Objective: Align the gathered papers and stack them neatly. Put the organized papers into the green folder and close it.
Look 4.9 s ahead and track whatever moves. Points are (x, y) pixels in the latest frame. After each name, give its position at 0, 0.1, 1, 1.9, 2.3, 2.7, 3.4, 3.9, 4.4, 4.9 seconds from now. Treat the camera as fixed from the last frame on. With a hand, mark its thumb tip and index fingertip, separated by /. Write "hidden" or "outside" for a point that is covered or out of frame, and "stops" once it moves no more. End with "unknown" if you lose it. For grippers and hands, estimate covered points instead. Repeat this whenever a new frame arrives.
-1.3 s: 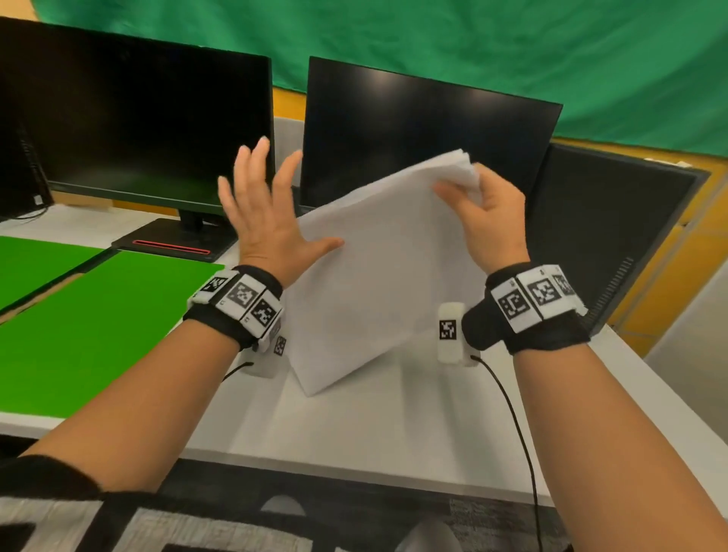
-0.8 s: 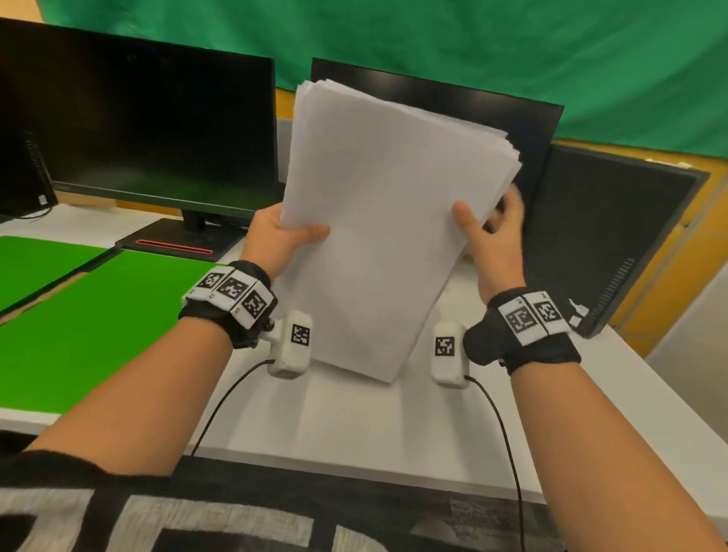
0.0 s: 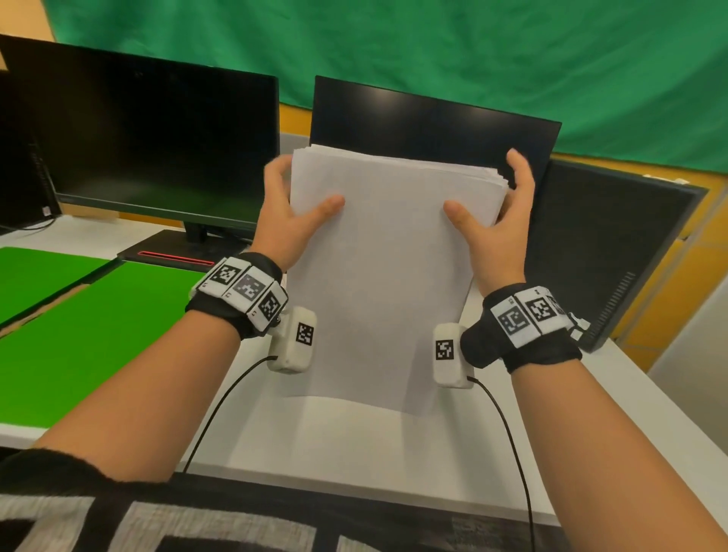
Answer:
stack of white papers: (387, 273) (387, 274) (386, 263) (371, 284) (387, 276) (380, 301) (372, 245) (382, 268) (375, 272) (295, 281)
left hand: (338, 196)/(297, 153) (344, 192)/(290, 123) (340, 289)/(326, 275) (321, 262)/(318, 248) (306, 262)/(303, 248) (305, 315)/(296, 307) (327, 250)/(324, 234) (335, 272)/(329, 252) (328, 281)/(323, 269) (243, 273)/(238, 274)
right hand: (450, 201)/(500, 158) (458, 192)/(494, 148) (431, 286)/(433, 283) (424, 256)/(434, 251) (464, 285)/(464, 274) (445, 322)/(448, 315) (452, 205)/(518, 159) (423, 270)/(430, 255) (408, 315)/(408, 296) (348, 329)/(348, 321)

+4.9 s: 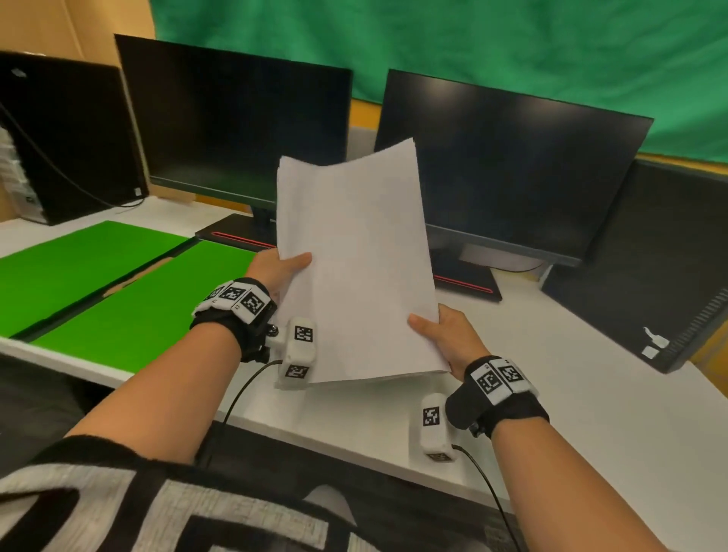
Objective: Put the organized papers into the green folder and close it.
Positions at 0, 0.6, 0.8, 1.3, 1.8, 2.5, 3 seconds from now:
stack of white papers: (358, 267) (358, 258) (408, 247) (465, 296) (400, 358) hidden hidden
green folder with black spine: (119, 287) (110, 300) (171, 323) (332, 374) (311, 368) (399, 394) (389, 385)
left hand: (312, 256)/(306, 257) (217, 343)/(203, 330) (280, 373)/(272, 344) (335, 373)/(348, 349) (228, 387)/(157, 395) (327, 344)/(317, 339) (325, 405)/(325, 369)
right hand: (406, 319)/(406, 311) (391, 302)/(396, 293) (433, 297)/(435, 285) (493, 344)/(492, 333) (436, 391)/(440, 395) (453, 394)/(447, 400) (469, 380)/(462, 375)

